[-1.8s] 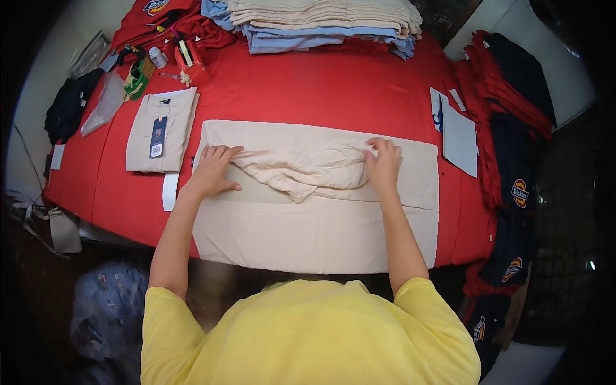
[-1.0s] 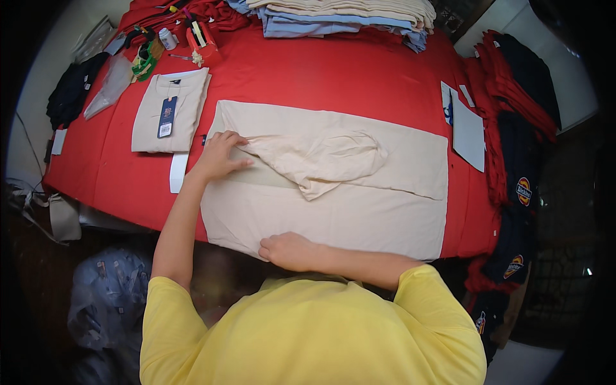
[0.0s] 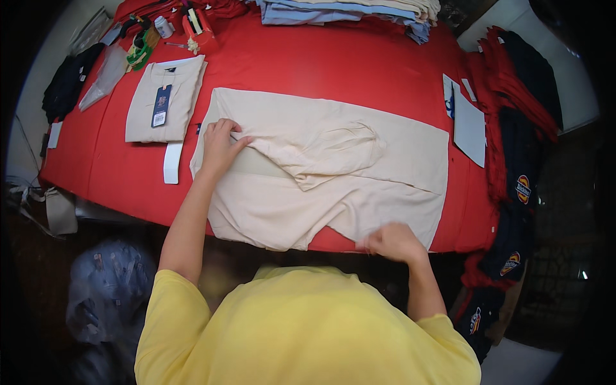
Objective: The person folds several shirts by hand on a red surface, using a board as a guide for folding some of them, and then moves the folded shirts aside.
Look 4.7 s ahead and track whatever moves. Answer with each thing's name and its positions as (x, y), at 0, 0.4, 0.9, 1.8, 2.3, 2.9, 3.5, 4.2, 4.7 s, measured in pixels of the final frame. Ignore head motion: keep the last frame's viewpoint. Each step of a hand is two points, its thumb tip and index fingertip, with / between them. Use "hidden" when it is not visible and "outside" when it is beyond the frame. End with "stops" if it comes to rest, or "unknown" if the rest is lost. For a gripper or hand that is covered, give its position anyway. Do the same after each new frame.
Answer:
cream T-shirt with hang tag: (322, 171) (317, 167) (330, 139) (330, 151) (304, 129) (319, 127) (325, 133) stops
left hand: (249, 137)/(238, 131) (227, 97)/(237, 126) (229, 126)/(223, 120) (217, 114)/(209, 115) (234, 114)/(233, 103) (227, 115)/(234, 108) (225, 116)/(229, 117) (223, 118)/(228, 119) (228, 116)/(233, 115)
right hand: (360, 244)/(370, 245) (274, 220)/(265, 222) (382, 247)/(391, 233) (419, 168)/(428, 154) (281, 44)/(264, 33) (395, 140)/(390, 138) (375, 175)/(361, 168) (372, 177)/(355, 173) (390, 126)/(382, 123)

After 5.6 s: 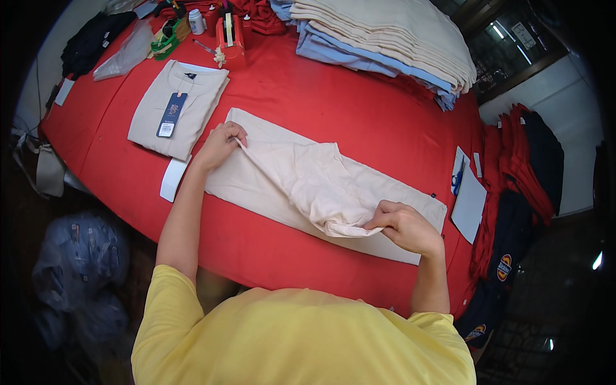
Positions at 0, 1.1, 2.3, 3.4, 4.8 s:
cream T-shirt with hang tag: (320, 191) (314, 189) (339, 200) (313, 190) (329, 213)
left hand: (238, 143)/(242, 145) (236, 144)/(239, 143) (322, 188)/(322, 168) (363, 262)/(363, 229) (301, 242)/(289, 242)
right hand: (381, 230)/(369, 226) (311, 188)/(314, 167) (428, 217)/(438, 210) (378, 231)/(379, 228) (319, 183)/(326, 152)

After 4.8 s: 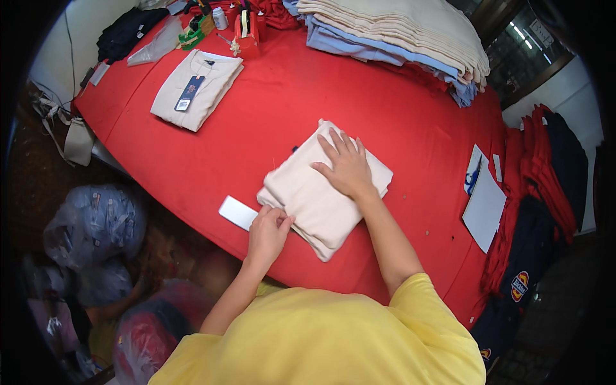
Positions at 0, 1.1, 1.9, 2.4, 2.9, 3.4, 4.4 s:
cream T-shirt with hang tag: (322, 193) (332, 187) (331, 189) (330, 186) (332, 187) (320, 200) (304, 208)
left hand: (291, 219)/(280, 217) (279, 212)/(272, 214) (279, 213)/(269, 202) (185, 219)/(164, 205) (284, 213)/(273, 206) (274, 216)/(280, 213) (284, 146)/(285, 139)
right hand: (315, 162)/(325, 133) (354, 236)/(352, 244) (346, 239)/(373, 224) (346, 240)/(369, 228) (346, 239)/(367, 236) (358, 248)/(357, 242) (350, 194)/(352, 169)

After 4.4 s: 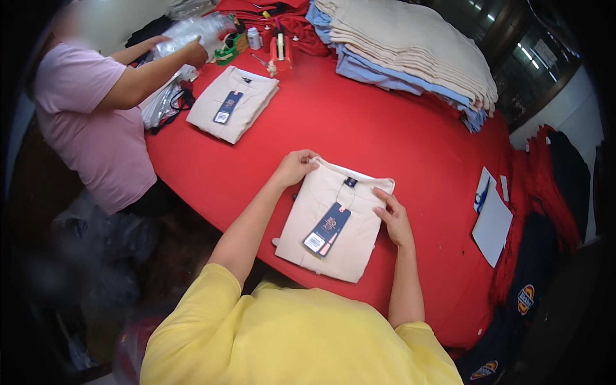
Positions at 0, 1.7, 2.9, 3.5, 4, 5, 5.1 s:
cream T-shirt with hang tag: (334, 221) (229, 100) stops
cream T-shirt with hang tag: (414, 35) (414, 35) (414, 35) (414, 35) (412, 29) (372, 243) (362, 245)
left hand: (317, 165)/(318, 159) (312, 174)/(306, 150) (325, 177)/(318, 155) (319, 179)/(313, 156) (322, 185)/(315, 161) (405, 179)/(396, 169) (390, 183)/(382, 178)
right hand: (375, 211)/(377, 189) (210, 335)/(212, 315) outside (460, 162)/(458, 162) (475, 74)/(475, 75) (407, 195)/(415, 188) (383, 206)/(388, 199)

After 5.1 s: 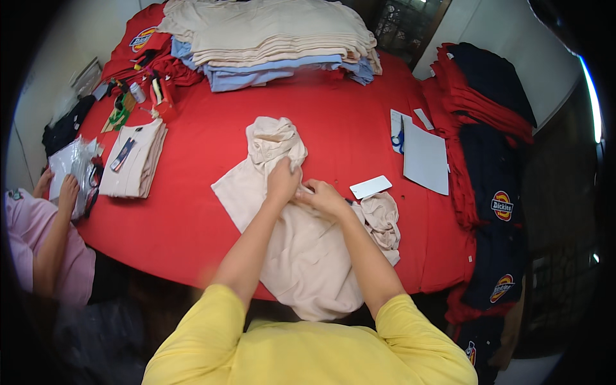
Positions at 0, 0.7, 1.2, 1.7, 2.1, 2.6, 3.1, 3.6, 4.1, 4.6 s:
cream T-shirt with hang tag: (303, 236) (231, 284) (222, 313) (293, 185) (287, 198) (287, 198) (293, 206) (297, 207) (294, 198) (294, 198)
white folding board: (425, 159) (425, 159) (425, 159) (425, 159) (425, 159) (425, 159) (425, 159) (425, 159) (425, 159) (435, 166)
left hand: (298, 167)/(289, 166) (104, 270)/(109, 261) unknown
right hand: (300, 191)/(304, 182) (278, 288)/(267, 271) (552, 247)/(562, 232) (401, 114)/(395, 108) (341, 137)/(347, 124) (382, 207)/(392, 194) (390, 268)/(398, 271) (381, 269)/(389, 256) (417, 202)/(418, 201) (412, 135)/(412, 132)

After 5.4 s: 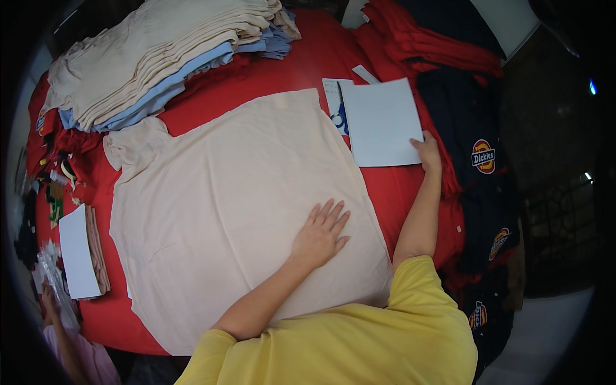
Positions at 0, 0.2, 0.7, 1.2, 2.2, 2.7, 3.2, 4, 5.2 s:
cream T-shirt with hang tag: (243, 212) (243, 212) (243, 212) (243, 212) (258, 210) (260, 211) (260, 213) (267, 215) (268, 220)
white folding board: (383, 123) (415, 69) (314, 77) stops
black thread snips: hidden (364, 125) (364, 125) (390, 166) (389, 203) (388, 209) (380, 206) (380, 194) (425, 231)
left hand: (348, 237)/(348, 212) (349, 238)/(348, 212) (349, 239)/(350, 213) (345, 231)/(347, 209) (370, 208)/(374, 194) (369, 195)/(365, 196) (368, 193)/(366, 196) (361, 164)/(363, 168) (384, 228)/(379, 226)
right hand: (410, 138)/(414, 130) (431, 103)/(432, 98) (360, 92)/(365, 85) (385, 157)/(384, 147) (375, 197)/(373, 203) (378, 212)/(380, 203) (372, 207)/(374, 200) (373, 196)/(374, 191) (409, 222)/(410, 223)

